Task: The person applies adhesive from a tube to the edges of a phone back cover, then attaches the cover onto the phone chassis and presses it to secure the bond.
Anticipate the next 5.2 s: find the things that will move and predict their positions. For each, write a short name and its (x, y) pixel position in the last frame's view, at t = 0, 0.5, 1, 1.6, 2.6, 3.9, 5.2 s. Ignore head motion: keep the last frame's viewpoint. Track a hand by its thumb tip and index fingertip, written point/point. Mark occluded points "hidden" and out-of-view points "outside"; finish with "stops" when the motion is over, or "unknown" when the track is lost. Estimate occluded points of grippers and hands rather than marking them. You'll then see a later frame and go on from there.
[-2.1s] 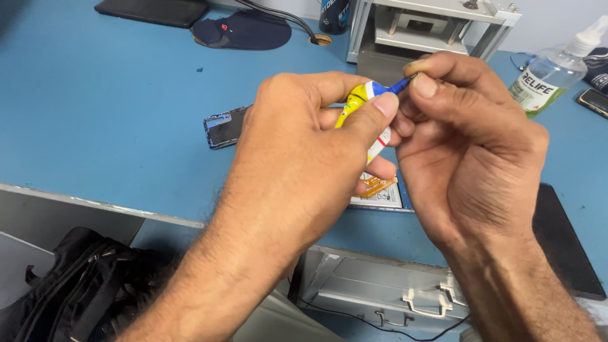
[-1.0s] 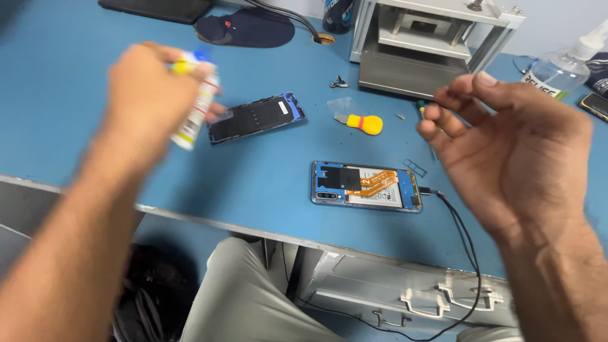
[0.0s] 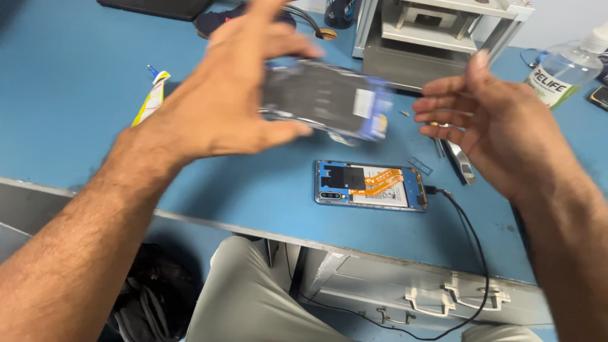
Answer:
blue phone back cover: (321, 100) (433, 135) (373, 180) (372, 182) (376, 184) (384, 192) (405, 153)
blue smartphone with cracked screen: (370, 186) (370, 186) (370, 186) (370, 186) (375, 187) (384, 191) (402, 152)
clear suction cup with metal ring: (342, 139) hidden hidden hidden (404, 174) (421, 196) (440, 181)
left hand: (297, 136)/outside (377, 155)/(424, 18) (316, 208)/(318, 117) (323, 207)/(323, 123) (327, 204)/(345, 149) (350, 186)/(355, 174) (384, 158)/(370, 124)
right hand: (474, 56)/(427, 98) (458, 115)/(404, 122) (378, 218)/(349, 176) (374, 225)/(345, 183) (435, 202)/(425, 154) (450, 192)/(441, 184) (418, 145)/(405, 145)

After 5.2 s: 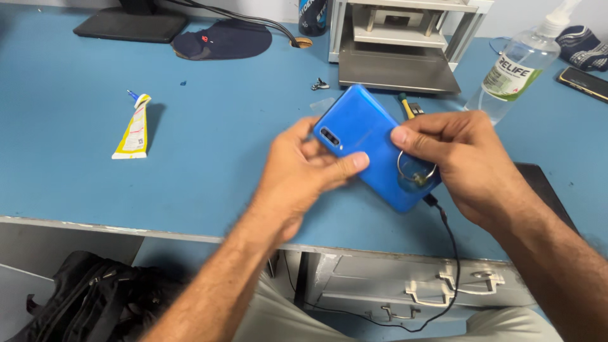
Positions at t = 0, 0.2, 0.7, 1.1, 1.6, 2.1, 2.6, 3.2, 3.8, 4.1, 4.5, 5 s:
blue phone back cover: (377, 147) (360, 160) (353, 135) (327, 138) (328, 145) (323, 131) hidden hidden hidden hidden hidden hidden
blue smartphone with cracked screen: (377, 147) (360, 160) (353, 135) (324, 139) (326, 145) (320, 135) (350, 136) (343, 144) (341, 146) (348, 148) (348, 152) (347, 146)
clear suction cup with metal ring: (416, 171) (399, 176) (391, 155) (355, 164) (343, 170) (368, 159) (498, 133) stops
left hand: (361, 154)/(346, 123) (352, 164)/(344, 141) (351, 147)/(343, 123) (315, 137)/(332, 128) (319, 141)/(340, 115) (309, 126)/(321, 125) (335, 125)/(336, 103) (357, 109)/(354, 104) (330, 83)/(358, 98) (312, 68)/(336, 89) (313, 72)/(337, 88) (308, 94)/(355, 98)
right hand: (394, 139)/(382, 140) (376, 173)/(378, 147) (381, 178)/(367, 144) (380, 171)/(353, 161) (350, 181)/(345, 175) (386, 154)/(387, 156) (388, 154)/(374, 163) (382, 163)/(365, 159) (367, 158)/(367, 120) (373, 159)/(383, 123) (374, 166)/(383, 131) (376, 166)/(380, 134)

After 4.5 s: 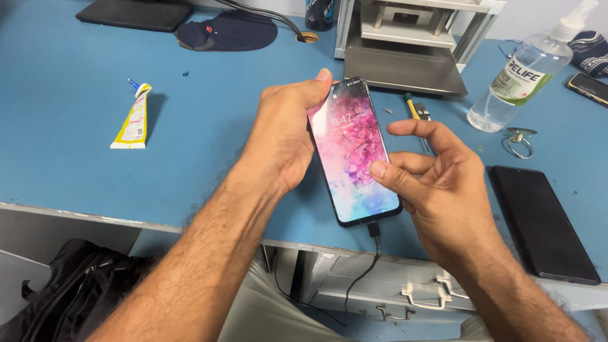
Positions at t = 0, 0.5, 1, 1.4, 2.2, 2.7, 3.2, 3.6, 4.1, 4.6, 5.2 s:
blue smartphone with cracked screen: (353, 151) (353, 146) (352, 146) (357, 149) (372, 160) (371, 141) (338, 126) (354, 166) (355, 172) (359, 168) (339, 132)
small SIM card tray: hidden hidden hidden hidden (407, 172) (407, 172) (396, 176) (414, 126) (407, 136) hidden hidden
left hand: (321, 67)/(344, 86) (316, 90)/(363, 96) (335, 108)/(357, 103) (341, 117)/(359, 115) (370, 148)/(353, 131) (336, 154)/(341, 149) (346, 138)/(341, 122) (324, 171)/(351, 139) (324, 174)/(353, 136) (356, 164)/(352, 131) (317, 121)/(339, 125)
right hand: (380, 167)/(391, 132) (382, 167)/(388, 134) (383, 166)/(397, 126) (388, 167)/(389, 132) (394, 98)/(386, 99) (431, 94)/(414, 107) (402, 177)/(409, 179) (422, 104)/(405, 114) (410, 126)/(400, 107) (416, 132)/(402, 121) (368, 159)/(357, 145)

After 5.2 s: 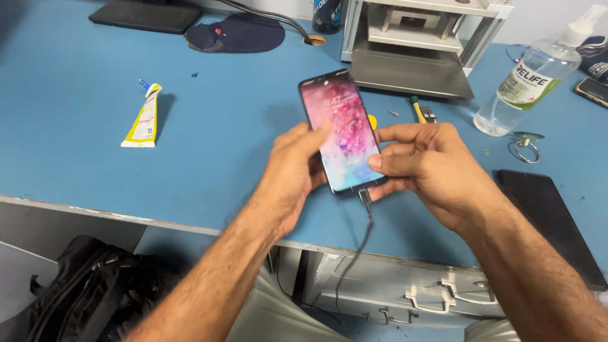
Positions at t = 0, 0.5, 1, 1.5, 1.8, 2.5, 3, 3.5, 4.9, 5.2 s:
blue smartphone with cracked screen: (342, 131) (335, 146) (338, 148) (339, 151) stops
left hand: (320, 120)/(342, 124) (287, 105)/(345, 108) (294, 104)/(348, 109) (295, 106)/(347, 113) (295, 106)/(346, 117) (293, 107)/(353, 114) (284, 101)/(353, 110) (281, 101)/(351, 109) (279, 101)/(357, 116) (276, 101)/(351, 111)
right hand: (371, 158)/(360, 144) (360, 181)/(361, 132) (362, 183)/(363, 136) (363, 186)/(365, 135) (364, 186)/(363, 136) (366, 185)/(372, 140) (362, 150)/(366, 142) (354, 157)/(346, 165) (376, 162)/(353, 165) (384, 161)/(362, 158)

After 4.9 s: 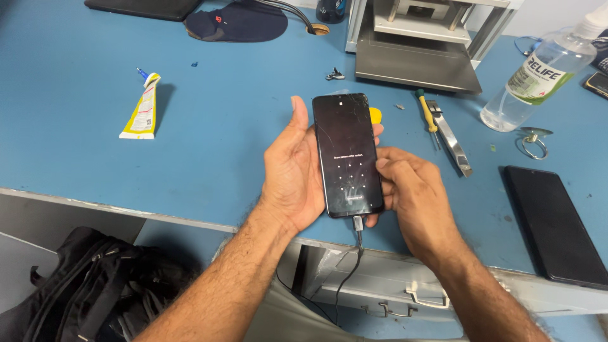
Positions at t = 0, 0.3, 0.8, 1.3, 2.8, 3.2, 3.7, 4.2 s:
left hand: (286, 98)/(367, 114) (282, 98)/(360, 109) (281, 97)/(356, 107) (289, 97)/(360, 105) (299, 104)/(359, 112) (296, 105)/(358, 108) stops
right hand: (385, 162)/(360, 165) (393, 161)/(370, 158) (530, 129)/(517, 123) (592, 113)/(574, 97) (369, 161)/(380, 133) (366, 183)/(381, 128) (349, 167)/(354, 162) (368, 183)/(355, 157)

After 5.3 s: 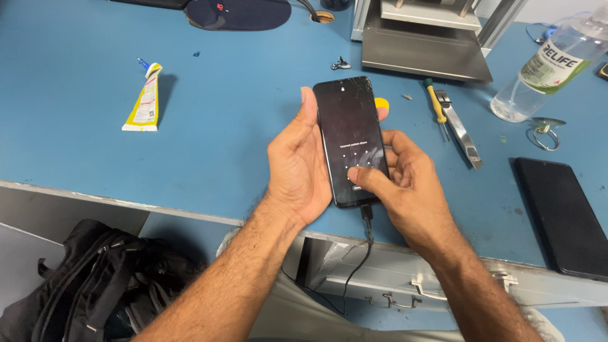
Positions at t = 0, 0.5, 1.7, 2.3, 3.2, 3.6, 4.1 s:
right hand: (354, 171)/(357, 146) (382, 158)/(360, 148) (353, 171)/(358, 148) (367, 160)/(358, 151) (351, 169)/(357, 148) (373, 152)/(359, 149) (387, 192)/(359, 138)

